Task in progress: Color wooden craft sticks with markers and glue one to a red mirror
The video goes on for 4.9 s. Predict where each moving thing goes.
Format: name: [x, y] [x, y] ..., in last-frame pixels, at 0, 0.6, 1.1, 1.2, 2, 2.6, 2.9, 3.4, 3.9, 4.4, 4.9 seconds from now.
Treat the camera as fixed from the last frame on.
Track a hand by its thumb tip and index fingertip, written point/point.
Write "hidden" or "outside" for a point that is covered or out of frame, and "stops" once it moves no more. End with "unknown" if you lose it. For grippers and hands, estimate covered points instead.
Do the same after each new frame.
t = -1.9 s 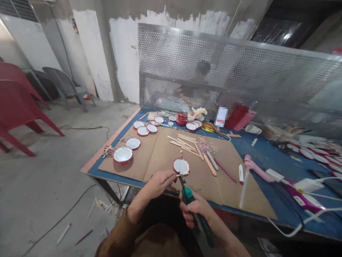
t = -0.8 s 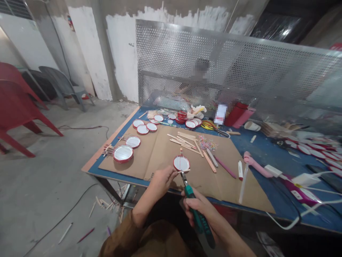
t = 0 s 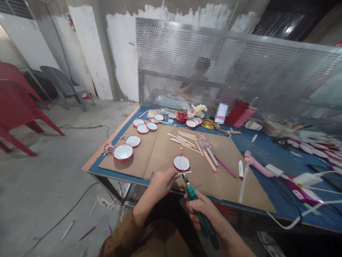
green-handled cutting pliers: [194, 202] [194, 202] [188, 201] [187, 201] [191, 201] [190, 201] [191, 201] [193, 201] [187, 197] [200, 193] [202, 197]
thin wooden stick: [180, 173] [181, 174] [176, 172] [176, 172] [179, 173] [179, 175] [178, 173] [179, 175] [176, 172] [169, 157] [168, 146]
left hand: [176, 175]/[177, 178] [178, 174]/[173, 184] [174, 169]/[169, 181] [173, 169]/[168, 180] [176, 174]/[176, 180] [176, 174]/[175, 181] [175, 174]/[176, 178] [176, 175]/[176, 182] [173, 169]/[171, 180] [166, 158]/[168, 164] [163, 148]/[162, 144]
right hand: [186, 200]/[185, 196] [187, 202]/[184, 197] [187, 198]/[177, 194] [187, 198]/[176, 194] [184, 197]/[180, 194] [185, 198]/[180, 195] [185, 195]/[181, 195] [188, 198]/[182, 194] [190, 195]/[175, 191] [208, 194]/[188, 185] [200, 200]/[189, 191]

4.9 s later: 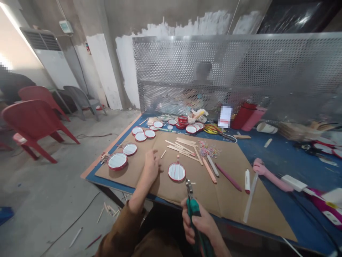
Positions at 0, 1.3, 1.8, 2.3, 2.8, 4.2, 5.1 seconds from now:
green-handled cutting pliers: [194, 213] [180, 206] [201, 172] [202, 178] stops
pink hot glue gun: [265, 172] [265, 172] [265, 172] [265, 172] [262, 170] [229, 205] [203, 219]
short wooden stick piece: [193, 183] [167, 190] [162, 167] [164, 167] [165, 169] [166, 168] [168, 171]
left hand: [158, 156]/[158, 152] [171, 183]/[169, 188] [162, 167]/[163, 166] [163, 167]/[163, 167] [166, 169]/[166, 169] [166, 169]/[166, 168] [166, 170]/[164, 176]
right hand: [189, 216]/[182, 205] [178, 219]/[183, 211] [200, 176]/[205, 165] [217, 180]/[216, 180] [271, 180]/[273, 176] [232, 210]/[220, 199] [190, 213]/[185, 219]

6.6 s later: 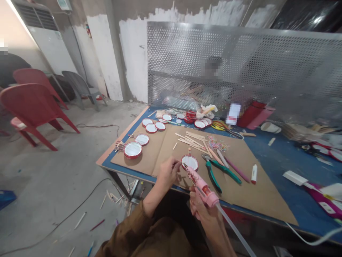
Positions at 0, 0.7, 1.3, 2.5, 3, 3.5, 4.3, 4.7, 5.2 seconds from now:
pink hot glue gun: [203, 190] [202, 189] [204, 189] [245, 193] hidden hidden [279, 177] stops
red mirror with wooden neck: [190, 163] [190, 163] [190, 163] [190, 163] [190, 163] [190, 163] [187, 164] [184, 174] [182, 178]
short wooden stick piece: [182, 163] [182, 163] [182, 163] [180, 159] [181, 159] [179, 155] stops
left hand: [181, 162]/[179, 168] [181, 162]/[180, 168] [181, 162]/[180, 168] [179, 159]/[178, 165] [178, 158]/[177, 165] [177, 153]/[175, 160] [173, 157]/[174, 162] stops
right hand: [190, 192]/[189, 190] [188, 192]/[189, 190] [188, 192]/[192, 195] [224, 187]/[225, 186] unknown

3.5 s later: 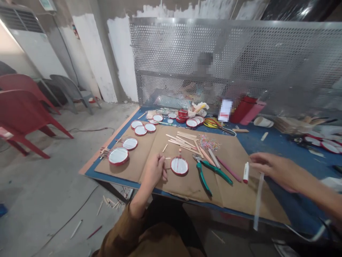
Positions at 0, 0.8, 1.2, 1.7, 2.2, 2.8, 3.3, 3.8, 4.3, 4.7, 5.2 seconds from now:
red mirror with wooden neck: [179, 166] [178, 167] [173, 179] [170, 183] [169, 184] [169, 184] [169, 184] [169, 184] [169, 184] [172, 181] [170, 176]
short wooden stick piece: [168, 158] [169, 161] [167, 160] [167, 160] [167, 161] [166, 161] [166, 161] [166, 161] [166, 161] [170, 158] [164, 152]
left hand: [166, 156]/[164, 163] [163, 160]/[164, 166] [161, 159]/[162, 166] [162, 160]/[162, 167] [162, 160]/[163, 167] [162, 160]/[163, 167] [162, 160]/[163, 167] [162, 161]/[163, 167] [162, 160]/[163, 167] [157, 154]/[160, 157] [154, 156]/[157, 156]

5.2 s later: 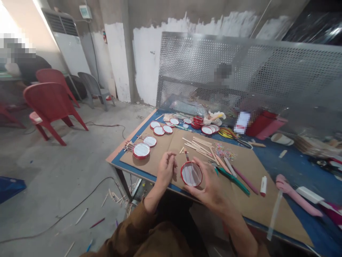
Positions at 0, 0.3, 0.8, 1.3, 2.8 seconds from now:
red mirror with wooden neck: [191, 174] [186, 176] [186, 174] [165, 136] [149, 141]
left hand: [174, 155]/[176, 156] [176, 156]/[178, 152] [176, 155]/[178, 152] [172, 156]/[171, 157] [188, 174]/[187, 177]
right hand: [188, 182]/[193, 158] [184, 183]/[185, 160] [183, 181]/[184, 159] [165, 144]/[160, 125] unknown

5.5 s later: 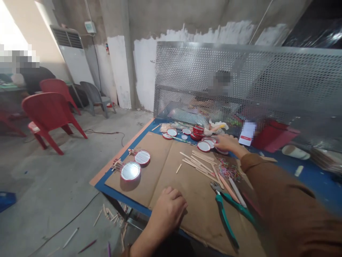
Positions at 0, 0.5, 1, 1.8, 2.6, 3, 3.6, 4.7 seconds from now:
pair of red round mirrors: [171, 133] [171, 133] [168, 135] [186, 130] [220, 151] stops
left hand: [185, 203]/[184, 208] [184, 203]/[183, 209] [184, 203]/[184, 210] [184, 203]/[184, 210] [184, 197]/[187, 201] [193, 188]/[189, 192] [196, 192]/[190, 198] [198, 194]/[193, 201]
right hand: [208, 143]/[207, 138] [171, 136]/[173, 133] [167, 135]/[169, 131] [187, 132]/[188, 130] [242, 160]/[238, 161] [232, 203]/[230, 207] [186, 136]/[186, 133] [156, 132]/[158, 126]

